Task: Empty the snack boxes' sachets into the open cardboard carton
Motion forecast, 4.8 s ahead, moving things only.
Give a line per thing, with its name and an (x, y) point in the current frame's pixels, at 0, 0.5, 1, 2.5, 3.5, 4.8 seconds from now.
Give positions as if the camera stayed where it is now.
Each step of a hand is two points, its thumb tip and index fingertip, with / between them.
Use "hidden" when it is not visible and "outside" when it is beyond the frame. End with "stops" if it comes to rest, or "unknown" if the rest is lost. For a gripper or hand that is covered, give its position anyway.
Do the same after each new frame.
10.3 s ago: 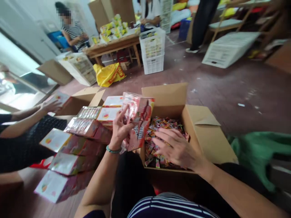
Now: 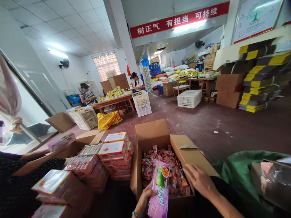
purple passion fruit snack box: (160, 189) (162, 191) (164, 193) (164, 191) (166, 189) (166, 189)
left hand: (156, 193)/(159, 181) (157, 198)/(160, 181) (159, 201)/(162, 181) (158, 201)/(162, 180) (156, 194)/(155, 181) (156, 193)/(155, 180)
right hand: (186, 170)/(184, 167) (160, 198)/(158, 190) (161, 191)/(163, 198) (161, 191)/(164, 199) (161, 188)/(164, 196) (160, 188)/(162, 196)

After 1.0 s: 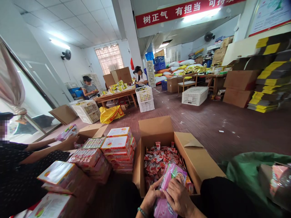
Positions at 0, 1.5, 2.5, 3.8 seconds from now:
left hand: (163, 198)/(166, 178) (163, 199)/(166, 178) (160, 191)/(159, 178) (160, 190)/(159, 177)

